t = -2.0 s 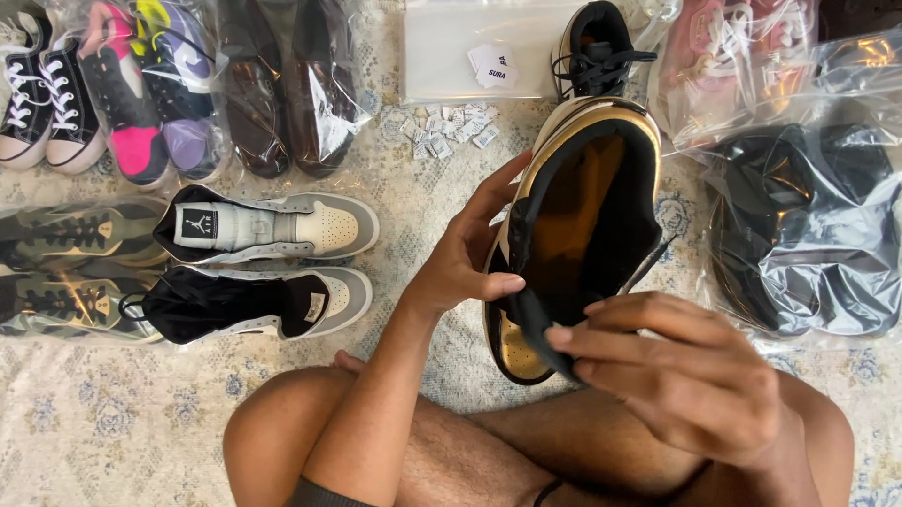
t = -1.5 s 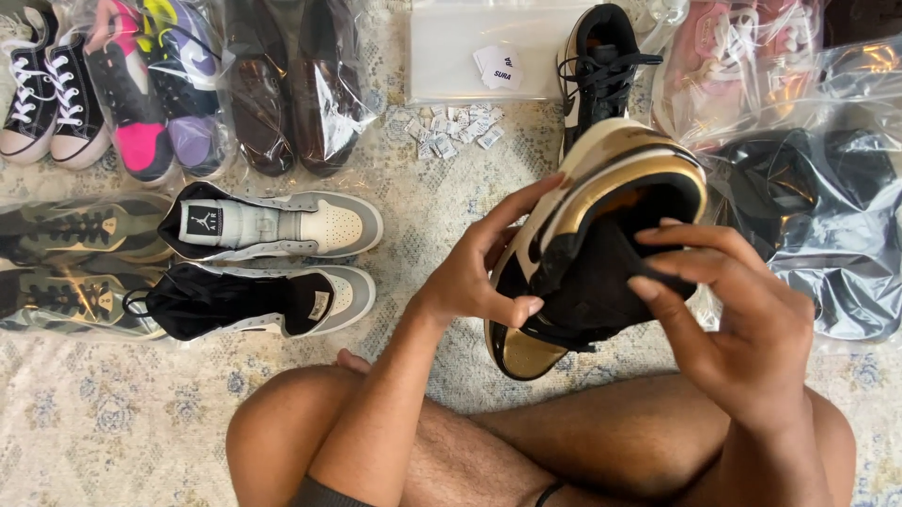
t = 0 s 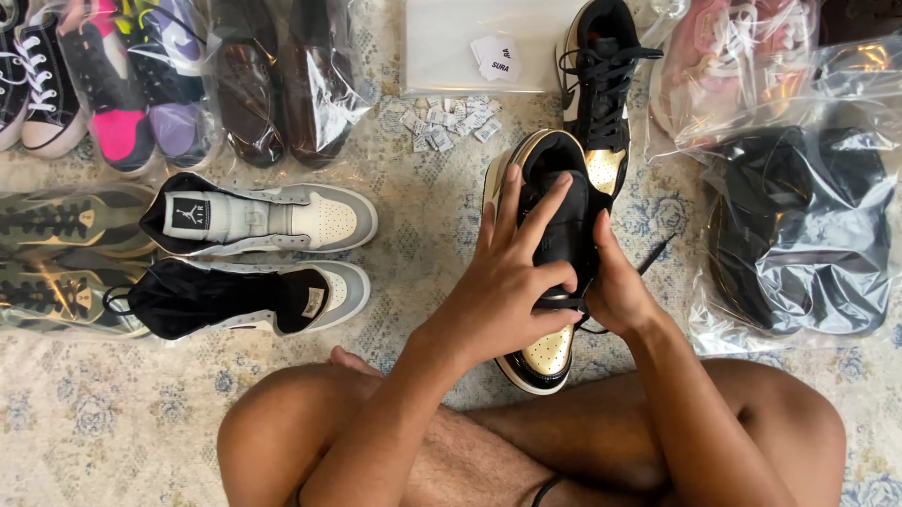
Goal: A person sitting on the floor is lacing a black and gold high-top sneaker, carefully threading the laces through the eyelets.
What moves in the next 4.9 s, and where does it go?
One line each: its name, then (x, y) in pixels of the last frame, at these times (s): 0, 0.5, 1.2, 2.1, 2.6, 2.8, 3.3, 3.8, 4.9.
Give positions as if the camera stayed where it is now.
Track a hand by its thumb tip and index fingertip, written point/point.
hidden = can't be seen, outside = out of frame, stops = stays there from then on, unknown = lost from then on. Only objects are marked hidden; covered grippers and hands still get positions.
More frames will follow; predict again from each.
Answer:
black and gold sneaker: (552, 253) (552, 253) (557, 244) (550, 251) (555, 256) (556, 250) (524, 235) (504, 222) (469, 186)
black shoelace: (561, 303) (566, 309) (562, 303) (583, 312) (559, 311) (545, 301) (545, 301) (558, 283) (572, 246)
left hand: (573, 315)/(554, 293) (563, 302)/(546, 309) (565, 273)/(554, 277) (568, 309)/(542, 312) (538, 330)/(508, 322) (535, 230)/(504, 191) (512, 219)/(479, 142) (494, 216)/(456, 132) (464, 187)/(393, 118)
right hand: (603, 217)/(552, 209) (601, 218)/(553, 205) (608, 221)/(558, 206) (616, 216)/(561, 205) (630, 214)/(566, 206) (627, 213)/(569, 200) (613, 248)/(556, 227) (599, 289)/(584, 275) (670, 245)/(674, 187)

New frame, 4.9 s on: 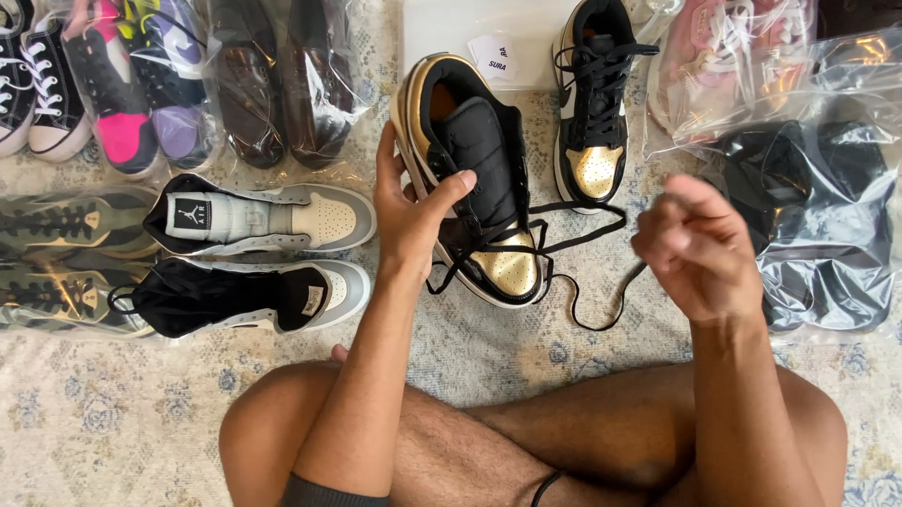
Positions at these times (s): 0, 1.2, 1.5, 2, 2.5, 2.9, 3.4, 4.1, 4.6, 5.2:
black and gold sneaker: (471, 183) (477, 183) (495, 190) (576, 265) (595, 271) (625, 247) (621, 252) (626, 253) (602, 262) (513, 199)
black shoelace: (571, 239) (533, 273) (543, 264) (543, 264) (543, 264) (597, 332) (578, 334) (549, 280) (615, 312) (560, 273)
left hand: (465, 184)/(396, 117) (523, 208)/(394, 118) (475, 201)/(431, 110) (492, 198)/(531, 208) (567, 230)/(533, 149) (567, 322)/(552, 305) (559, 321)/(539, 311) (511, 267)/(504, 275) (527, 216)/(539, 178) (528, 202)/(474, 163)
right hand: (672, 238)/(673, 180) (552, 260)/(548, 220) (622, 265)/(578, 222) (605, 283)/(605, 224) (637, 236)/(685, 149) (647, 242)/(712, 152) (635, 247)/(688, 159) (663, 226)/(700, 146) (638, 226)/(654, 157) (612, 225)/(564, 216)

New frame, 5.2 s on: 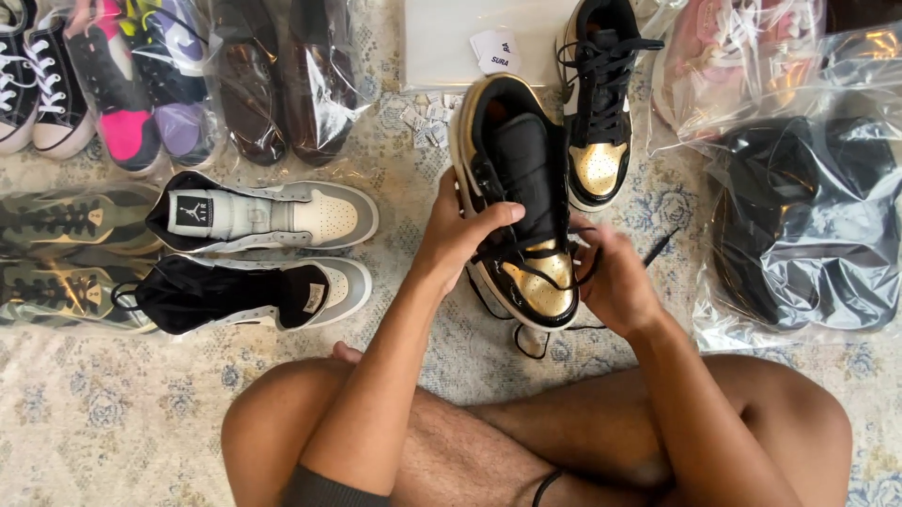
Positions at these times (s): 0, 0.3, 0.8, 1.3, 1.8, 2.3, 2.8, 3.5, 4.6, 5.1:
black and gold sneaker: (517, 200) (522, 204) (485, 185) (497, 193) (496, 197) (511, 205) stops
black shoelace: (564, 275) (558, 281) (545, 253) (547, 263) (558, 273) (565, 266) (566, 255) (568, 255) (571, 264) (572, 264)
left hand: (533, 203)/(479, 163) (551, 207)/(483, 154) (518, 185)/(430, 155) (528, 209)/(436, 157) (526, 204)/(444, 159) (520, 207)/(474, 162) (513, 207)/(481, 169) (509, 203)/(472, 162) (520, 213)/(481, 156) (515, 211)/(477, 156)
right hand: (617, 227)/(569, 217) (568, 256)/(583, 198) (526, 283)/(546, 251) (563, 277)/(558, 265) (600, 252)/(581, 242) (583, 272)/(575, 214) (587, 265)/(586, 251) (601, 255)/(608, 262) (591, 273)/(594, 275) (589, 294)/(587, 239)

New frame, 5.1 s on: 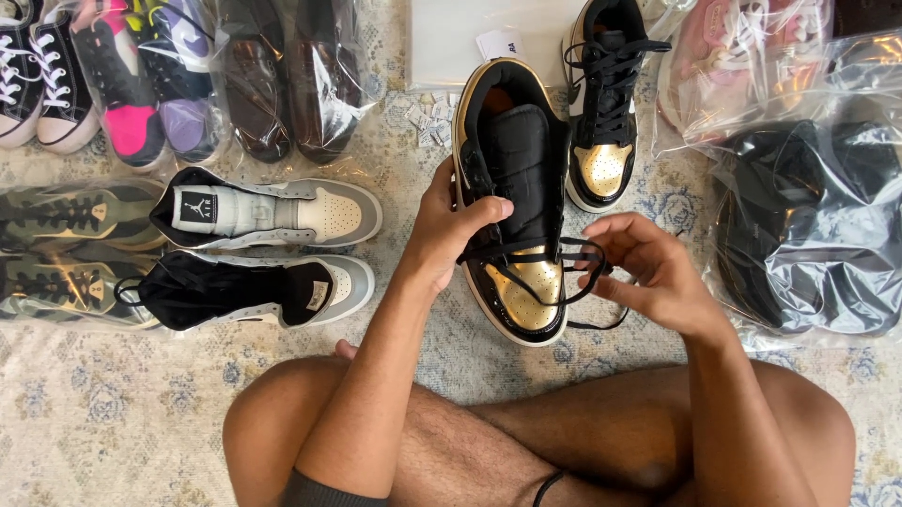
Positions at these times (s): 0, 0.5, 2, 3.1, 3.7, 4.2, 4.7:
black and gold sneaker: (513, 200) (518, 198) (530, 195) (548, 196) (543, 194) (538, 198) (519, 184)
black shoelace: (572, 259) (569, 262) (564, 265) (559, 264) (533, 234) (542, 259) (543, 255)
left hand: (515, 206)/(477, 151) (532, 210)/(480, 146) (536, 204)/(424, 117) (546, 244)/(519, 248) (491, 236)/(466, 237) (479, 157)/(472, 163) (468, 165)/(496, 163)
right hand: (589, 290)/(588, 234) (588, 256)/(580, 250) (563, 292)/(562, 247) (567, 300)/(594, 190) (577, 303)/(600, 185) (575, 301)/(605, 184) (603, 285)/(611, 208)

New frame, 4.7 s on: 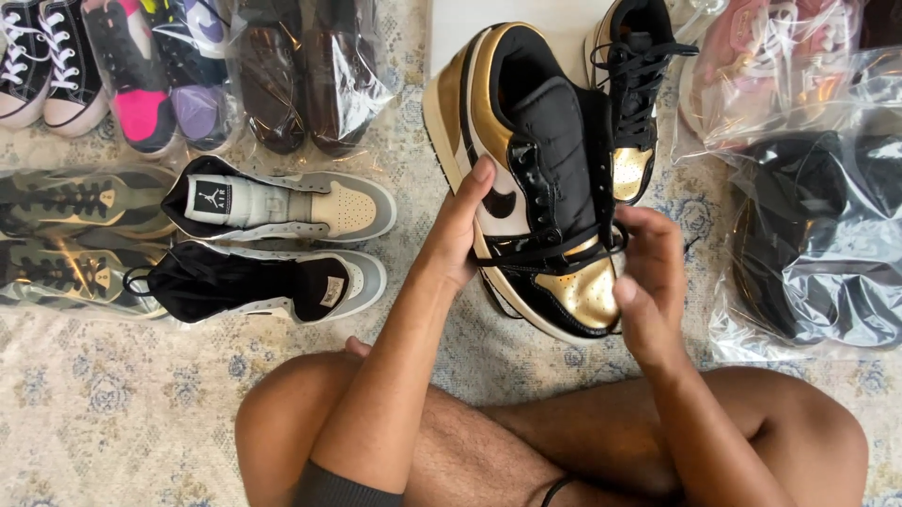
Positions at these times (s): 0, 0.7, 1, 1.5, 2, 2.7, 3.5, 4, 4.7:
black and gold sneaker: (533, 183) (513, 177) (514, 180) (520, 184) (542, 231) (560, 261) (549, 215) (563, 200) (560, 207)
black shoelace: (557, 256) (575, 255) (581, 258) (582, 255) (577, 293) (577, 293) (577, 293) (577, 293) (571, 264)
left hand: (483, 163)/(508, 161) (492, 189)/(485, 153) (495, 196)/(488, 148) (478, 195)/(495, 168) (458, 179)/(516, 168) (512, 178)/(533, 182) (491, 152)/(504, 158) (554, 196)/(517, 177) (555, 242)/(526, 256)
right hand: (619, 288)/(626, 210) (606, 236)/(602, 243) (626, 238)/(621, 243) (667, 259)/(664, 216) (694, 258)/(692, 227) (616, 262)/(649, 169) (567, 310)/(567, 243) (561, 307)/(571, 233) (569, 300)/(606, 195)

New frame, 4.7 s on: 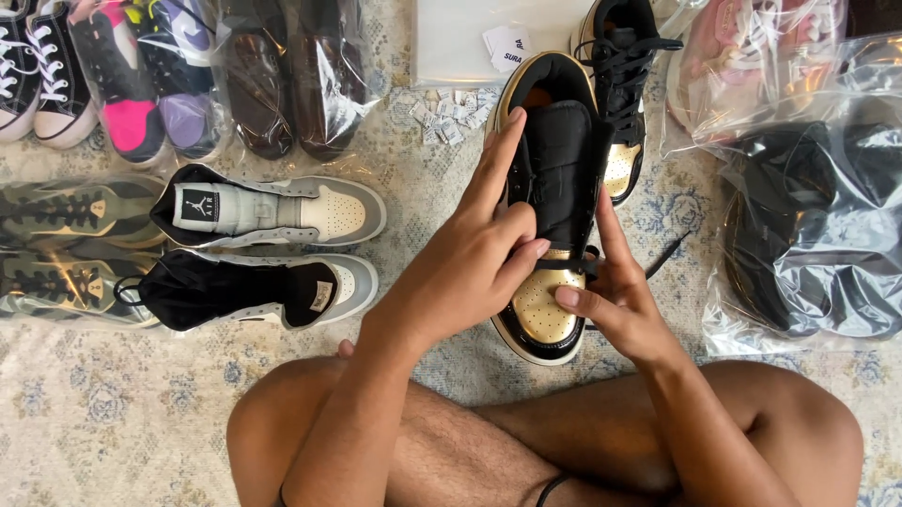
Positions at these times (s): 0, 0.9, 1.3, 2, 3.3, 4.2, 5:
black and gold sneaker: (551, 206) (554, 208) (558, 208) (528, 205) (520, 209) stops
left hand: (546, 241)/(516, 255) (531, 275)/(500, 279) (521, 280)/(496, 281) (557, 214)/(499, 184) (494, 247)/(488, 249) stops
right hand: (563, 299)/(598, 192) (574, 305)/(604, 188) (581, 310)/(605, 192) (547, 269)/(565, 184) (572, 259)/(569, 258) (563, 256)/(557, 260) (560, 258)/(554, 259)

